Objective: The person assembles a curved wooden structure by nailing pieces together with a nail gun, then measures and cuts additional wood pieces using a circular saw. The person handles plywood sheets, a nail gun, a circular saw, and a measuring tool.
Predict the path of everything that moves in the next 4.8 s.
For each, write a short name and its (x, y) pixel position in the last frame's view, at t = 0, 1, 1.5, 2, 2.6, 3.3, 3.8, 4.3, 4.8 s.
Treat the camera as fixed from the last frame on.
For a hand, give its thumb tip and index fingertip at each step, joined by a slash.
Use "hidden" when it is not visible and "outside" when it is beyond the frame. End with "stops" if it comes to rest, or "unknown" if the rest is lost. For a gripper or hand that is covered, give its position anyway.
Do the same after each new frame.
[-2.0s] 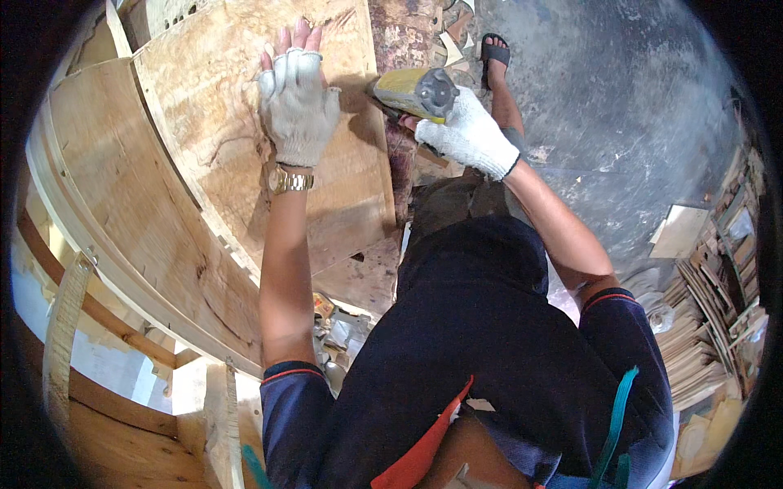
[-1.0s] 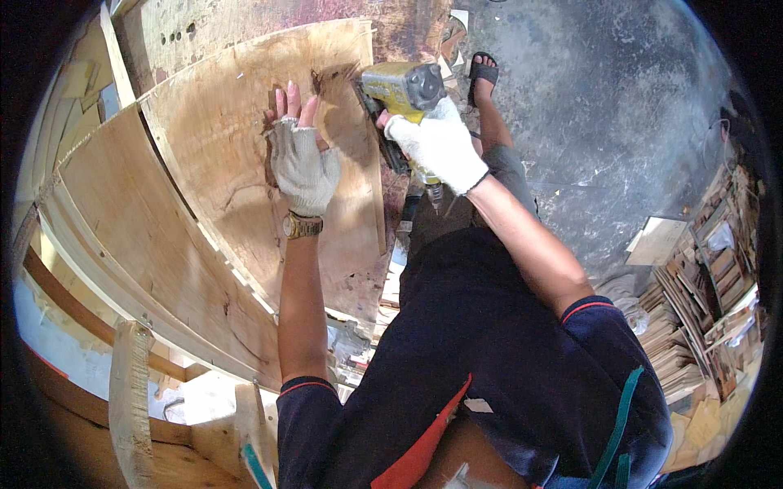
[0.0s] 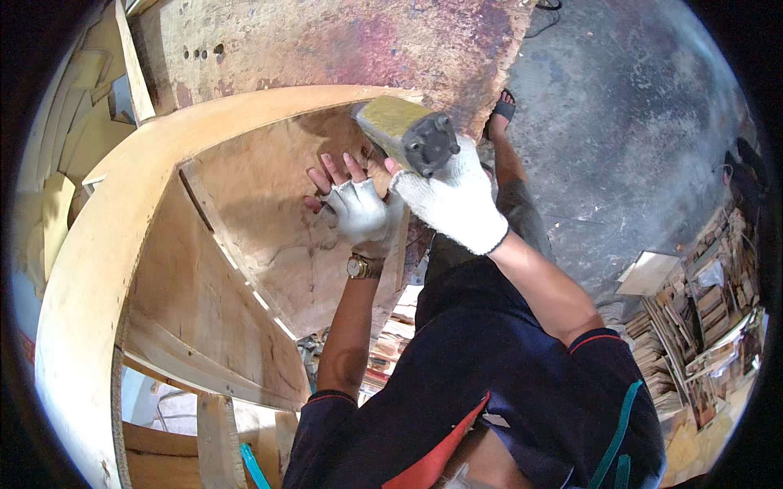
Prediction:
yellow and grey nail gun: (407, 134) (451, 141) (457, 134) (446, 167) (464, 181) (365, 13) (379, 128) (382, 145) (385, 160)
left hand: (387, 177)/(336, 155) (406, 176)/(343, 153) (398, 175)/(343, 151) (376, 202)/(339, 162) (384, 179)/(356, 144) (432, 243)/(420, 235) (367, 332)/(350, 335) (398, 316)/(390, 305) (450, 309)/(436, 300)
right hand: (391, 175)/(405, 135) (429, 168)/(436, 151) (434, 159)/(431, 153) (426, 191)/(426, 187) (445, 215)/(445, 190) (407, 31)/outside (306, 100)/(245, 67) (269, 362)/(176, 350) (514, 300)/(502, 277)

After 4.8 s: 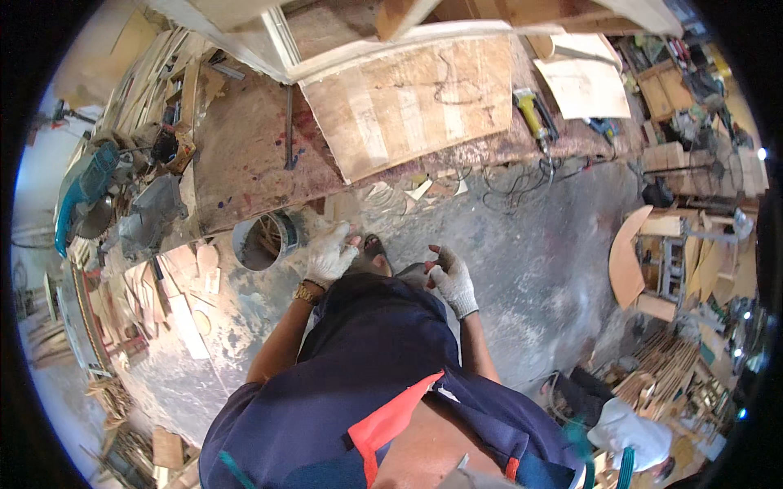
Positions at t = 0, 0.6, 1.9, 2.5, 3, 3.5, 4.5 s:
small square plywood sheet: hidden hidden hidden hidden hidden (294, 208) (307, 227)
larger plywood sheet: hidden hidden (339, 161) (344, 125) (315, 143) (289, 156) (307, 177)
left hand: (356, 246)/(350, 229) (352, 269)/(343, 252) (326, 178)/(318, 173) (334, 112)/(333, 105) (272, 137)/(274, 130) (251, 185)/(251, 181) (265, 200)/(265, 192)
right hand: (432, 267)/(430, 247) (399, 264)/(403, 250) (397, 244)/(396, 231) (394, 238)/(396, 228) (399, 237)/(398, 229) (394, 246)/(393, 234) (397, 246)/(397, 236)

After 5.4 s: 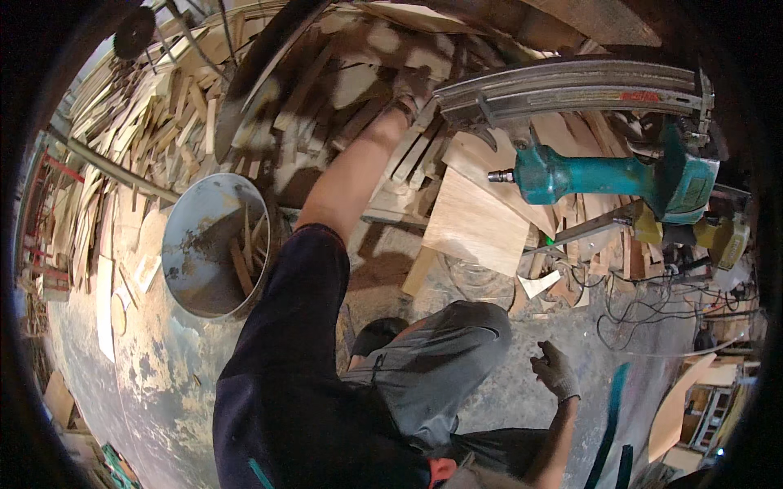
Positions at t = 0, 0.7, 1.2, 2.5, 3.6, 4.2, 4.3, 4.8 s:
small square plywood sheet: (478, 222) (478, 222) (478, 222) (561, 319) (556, 322) (561, 301) (569, 295) (678, 217)
larger plywood sheet: (508, 165) (508, 165) (470, 167) (492, 175) (501, 84) (601, 202) stops
left hand: (442, 87)/(426, 83) (397, 52)/(400, 57) (426, 207)/(438, 181) (500, 201)/(508, 197) (417, 59)/(409, 46) (489, 289)/(496, 259) (509, 342)/(533, 301) (651, 310)/(670, 274)
right hand: (532, 362)/(538, 346) (520, 371)/(532, 350) (543, 320)/(537, 303) (611, 354)/(606, 345) (607, 355)/(600, 348) (622, 356)/(609, 338) (626, 354)/(613, 334) (621, 360)/(608, 312)

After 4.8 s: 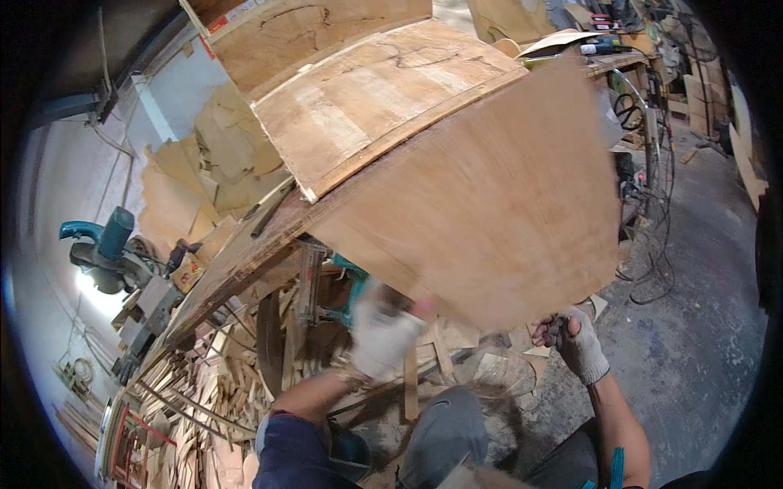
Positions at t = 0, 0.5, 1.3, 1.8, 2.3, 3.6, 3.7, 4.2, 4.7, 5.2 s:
small square plywood sheet: (489, 208) (206, 26) (204, 12) (207, 25) hidden (350, 347) (350, 347) (350, 347) (350, 347) (369, 333)
left hand: (424, 302)/(412, 278) (159, 47)/(152, 39) (159, 39)/(155, 30) (163, 47)/(163, 39) unknown
right hand: (570, 320)/(543, 308) (511, 362)/(500, 356) (540, 355)/(535, 362) (546, 359)/(540, 365) (534, 370)/(537, 374) (553, 380)/(552, 384) (557, 379)/(555, 382) (522, 379)/(519, 381) (532, 377)/(529, 378) (532, 382)/(534, 383)

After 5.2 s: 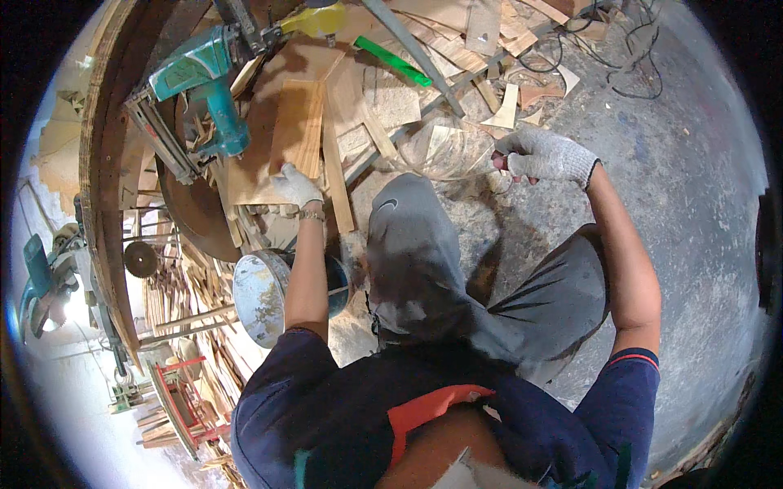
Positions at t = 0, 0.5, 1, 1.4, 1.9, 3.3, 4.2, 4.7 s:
small square plywood sheet: (276, 147) (270, 168) (268, 175) stops
larger plywood sheet: (294, 67) (294, 67) (279, 80) (295, 72) (287, 88) (352, 207) hidden hidden
left hand: (285, 159)/(284, 165) (254, 170)/(245, 165) (303, 120)/(284, 115) (309, 101)/(296, 98) (269, 155)/(262, 152) (253, 279)/(259, 265) unknown
right hand: (498, 164)/(500, 164) (501, 163)/(500, 166) (513, 166)/(509, 167) (533, 164)/(535, 169) (532, 166)/(532, 167) (493, 161)/(494, 162) (463, 182)/(468, 175) (452, 177)/(466, 174)

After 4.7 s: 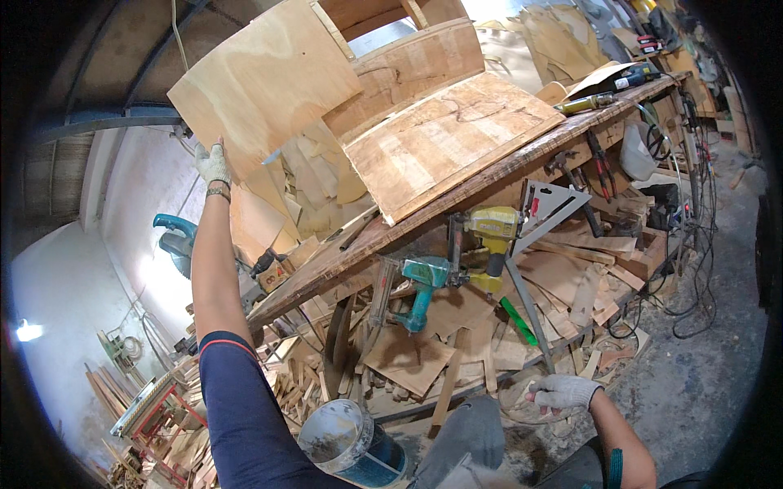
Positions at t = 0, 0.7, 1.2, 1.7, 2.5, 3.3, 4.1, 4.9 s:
larger plywood sheet: (264, 86) (285, 91) (272, 89) (278, 87) (276, 89) (282, 92) (276, 98) (304, 135)
left hand: (218, 137)/(209, 134) (233, 144)/(226, 137) (226, 146)/(216, 142) (231, 139)/(219, 135) (231, 140)/(219, 136) (232, 145)/(221, 143) (229, 145)/(217, 141) (234, 181)/(227, 194)
right hand: (526, 398)/(537, 403) (526, 396)/(536, 401) (527, 397)/(539, 403) (528, 396)/(536, 402) (530, 399)/(542, 406) (541, 400)/(545, 408) (557, 403)/(559, 410) outside

